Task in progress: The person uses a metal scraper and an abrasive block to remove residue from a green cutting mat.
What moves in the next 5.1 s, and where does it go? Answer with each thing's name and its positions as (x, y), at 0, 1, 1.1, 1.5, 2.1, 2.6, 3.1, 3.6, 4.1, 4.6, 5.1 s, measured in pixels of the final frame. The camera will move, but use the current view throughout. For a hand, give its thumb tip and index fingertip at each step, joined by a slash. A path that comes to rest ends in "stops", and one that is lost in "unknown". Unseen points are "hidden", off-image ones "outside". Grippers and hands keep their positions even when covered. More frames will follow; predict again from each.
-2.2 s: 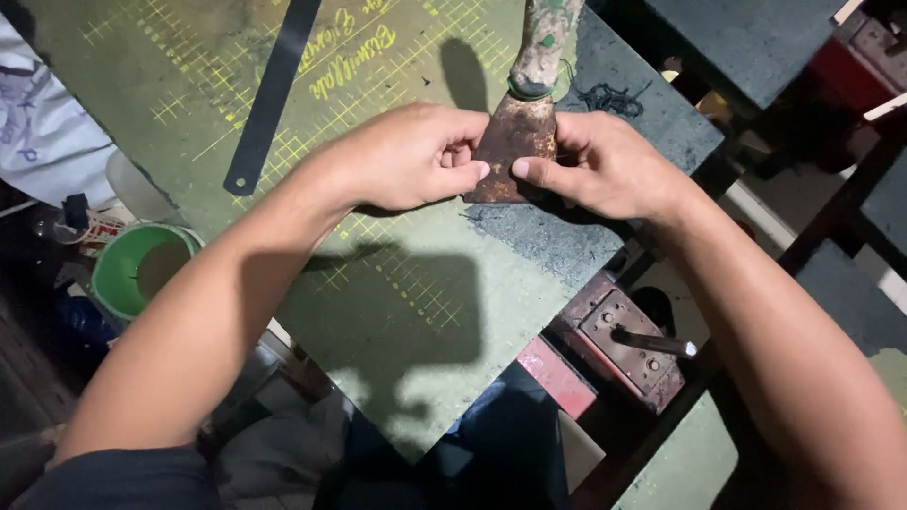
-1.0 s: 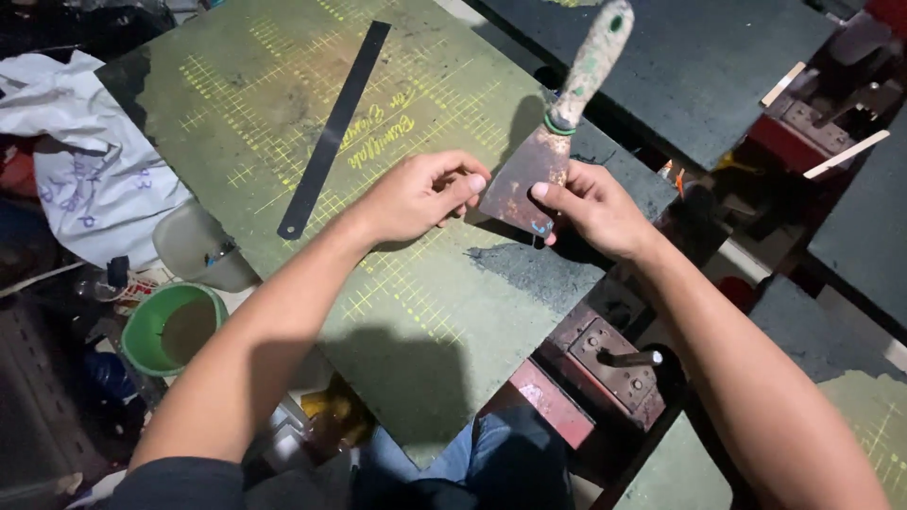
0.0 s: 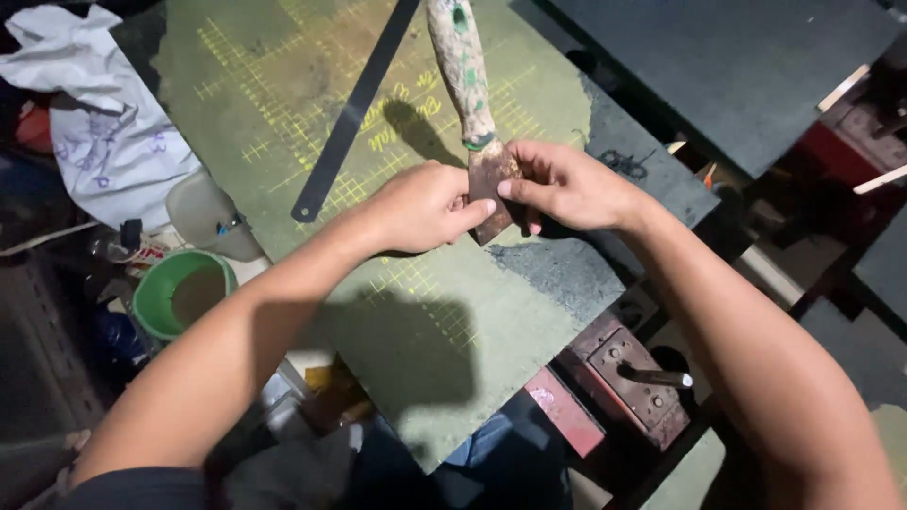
rusty metal scraper with paint-covered green handle: (479, 137) (484, 147) (484, 148) (498, 127) (492, 149) (498, 154) (516, 138) (494, 146) (491, 151) (502, 135) (487, 152)
left hand: (489, 207)/(467, 226) (489, 213)/(457, 232) (490, 217)/(455, 231) (496, 209)/(470, 220) (493, 224)/(457, 240) (498, 229)/(457, 243) (500, 208)/(468, 230) (492, 212)/(457, 232) (491, 221)/(458, 243) (503, 212)/(465, 234) (490, 224)/(457, 241)
right hand: (499, 188)/(501, 195) (500, 202)/(496, 198) (501, 201)/(499, 197) (507, 185)/(508, 181) (503, 203)/(500, 198) (503, 208)/(500, 208) (501, 191)/(502, 192) (495, 193)/(503, 199) (491, 199)/(493, 200) (498, 186)/(498, 192) (491, 199)/(502, 207)

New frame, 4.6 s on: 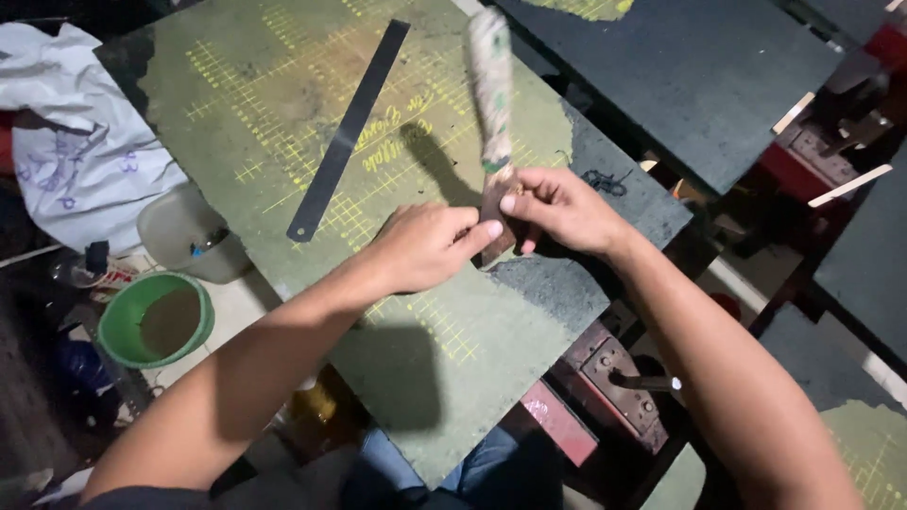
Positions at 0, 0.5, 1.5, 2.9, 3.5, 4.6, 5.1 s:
rusty metal scraper with paint-covered green handle: (496, 157) (482, 172) (485, 171) (506, 161) (503, 183) (558, 154) (555, 164)
left hand: (499, 229)/(461, 252) (486, 241)/(453, 258) (493, 237)/(459, 258) (493, 227)/(476, 245) (495, 246)/(462, 277) (519, 243)/(511, 238) (523, 241)/(509, 235)
right hand: (493, 205)/(493, 211) (486, 218)/(497, 225) (491, 217)/(499, 220) (503, 211)/(504, 218) (500, 230)/(497, 234) (543, 203)/(544, 214) (542, 205)/(548, 214)

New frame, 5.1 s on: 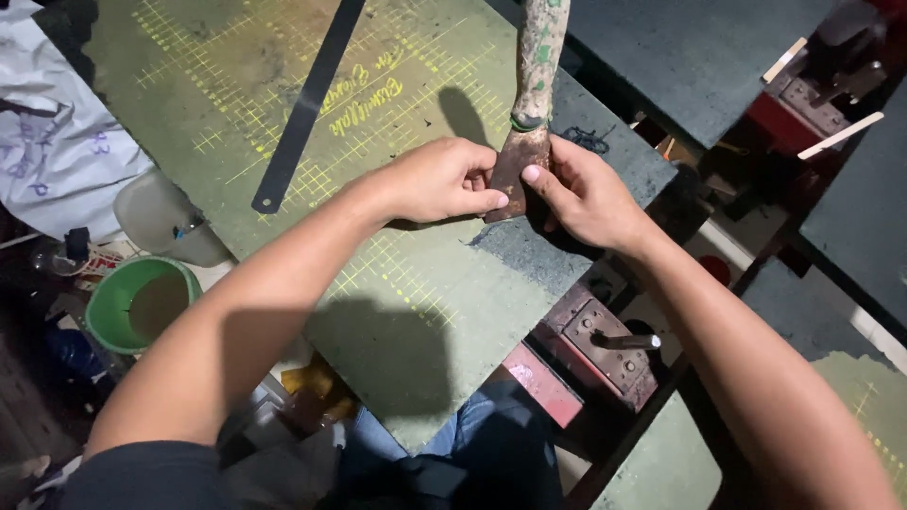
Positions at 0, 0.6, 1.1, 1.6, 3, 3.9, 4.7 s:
rusty metal scraper with paint-covered green handle: (530, 119) (540, 110) (533, 124) (527, 131) (501, 130) (492, 139) (643, 53)
left hand: (499, 203)/(485, 198) (493, 187)/(479, 192) (501, 198)/(484, 200) (491, 201)/(476, 208) (484, 202)/(477, 212) (472, 211)/(467, 222) (484, 166)/(488, 160)
right hand: (518, 164)/(525, 174) (524, 161)/(534, 175) (513, 167)/(516, 180) (515, 175)/(514, 184) (493, 177)/(496, 187) (487, 183)/(490, 194) (605, 120)/(587, 106)

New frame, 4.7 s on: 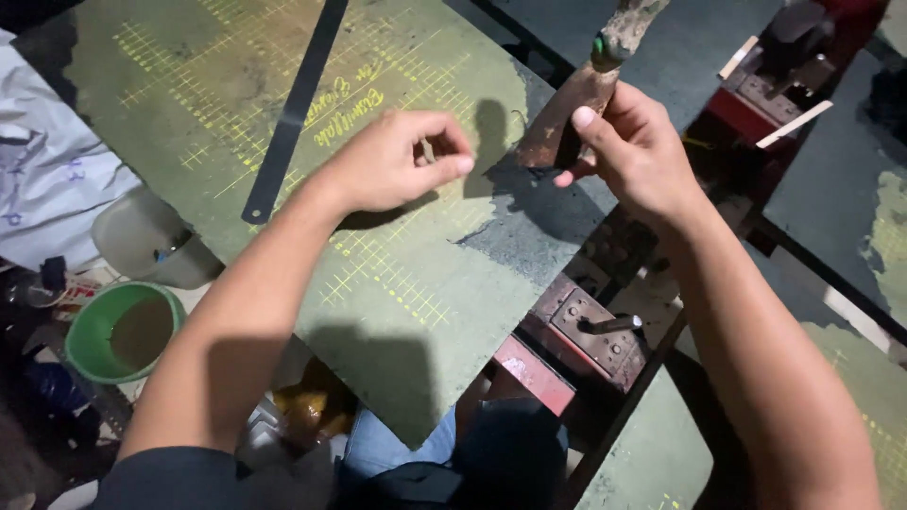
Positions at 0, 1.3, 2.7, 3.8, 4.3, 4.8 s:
rusty metal scraper with paint-covered green handle: (607, 55) (343, 325) (373, 300) (398, 317) (375, 344) (388, 327)
left hand: (467, 166)/(470, 161) (365, 336)/(405, 307) (384, 330)/(418, 273) (434, 335)/(453, 298) (410, 331)/(440, 315) (426, 312)/(451, 300)
right hand: (576, 117)/(560, 106) (455, 327)/(431, 281) (465, 309)/(451, 263) (486, 318)/(470, 273) (445, 321)/(450, 286) (484, 318)/(466, 274)

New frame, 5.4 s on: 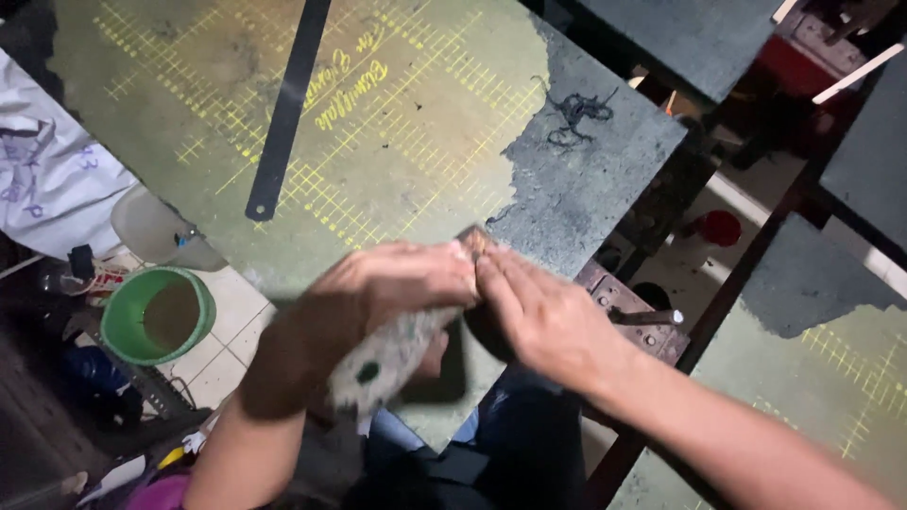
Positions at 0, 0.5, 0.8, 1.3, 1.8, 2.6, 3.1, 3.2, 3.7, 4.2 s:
rusty metal scraper with paint-covered green handle: (417, 324) (437, 317) (434, 321) (458, 410) (480, 380) (485, 370) (470, 402) (466, 398) (493, 367) (502, 373)
left hand: (441, 333)/(477, 298) (473, 351)/(493, 292) (474, 313)/(492, 293) (518, 365)/(525, 358) (506, 351)/(526, 346) (503, 358)/(529, 339) (509, 379)/(521, 368) (507, 357)/(527, 359) (537, 354)/(551, 333) (535, 347)/(553, 337)
right hand: (495, 289)/(484, 264) (511, 293)/(498, 259) (506, 287)/(495, 259) (541, 316)/(527, 305) (530, 328)/(526, 291) (544, 314)/(529, 290) (525, 337)/(518, 304) (522, 335)/(525, 295) (542, 315)/(538, 279) (539, 306)/(553, 280)

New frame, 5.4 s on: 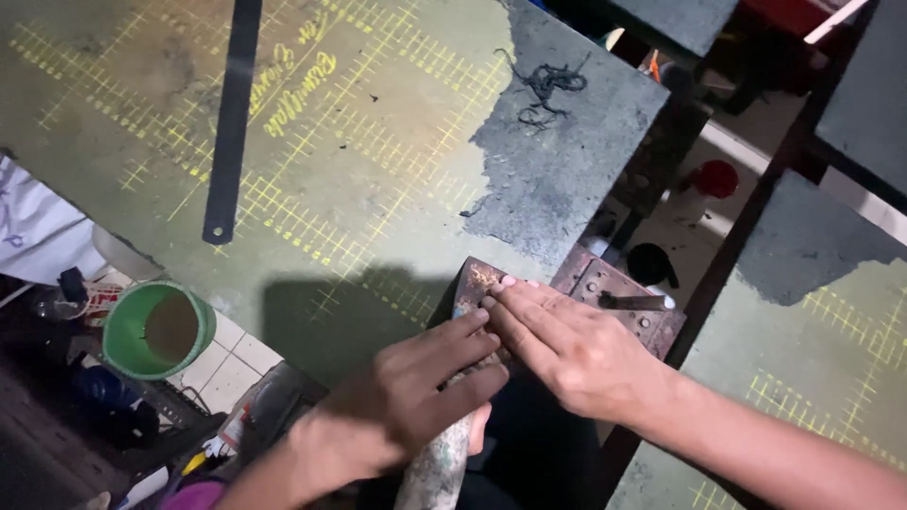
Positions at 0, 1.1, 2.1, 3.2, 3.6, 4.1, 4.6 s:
rusty metal scraper with paint-covered green handle: (453, 404) (414, 342) (421, 355) (637, 88) (427, 63) (398, 106) (412, 118)
left hand: (480, 376)/(498, 374) (459, 338)/(471, 307) (470, 336)/(485, 312) (440, 241)/(445, 184) (469, 163)/(450, 194) (454, 186)/(409, 229) (469, 198)/(422, 240)
right hand: (515, 346)/(495, 306) (492, 293)/(475, 259) (491, 298)/(484, 265) (612, 165)/(621, 171) (463, 123)/(458, 126) (439, 142)/(409, 137) (449, 150)/(427, 149)

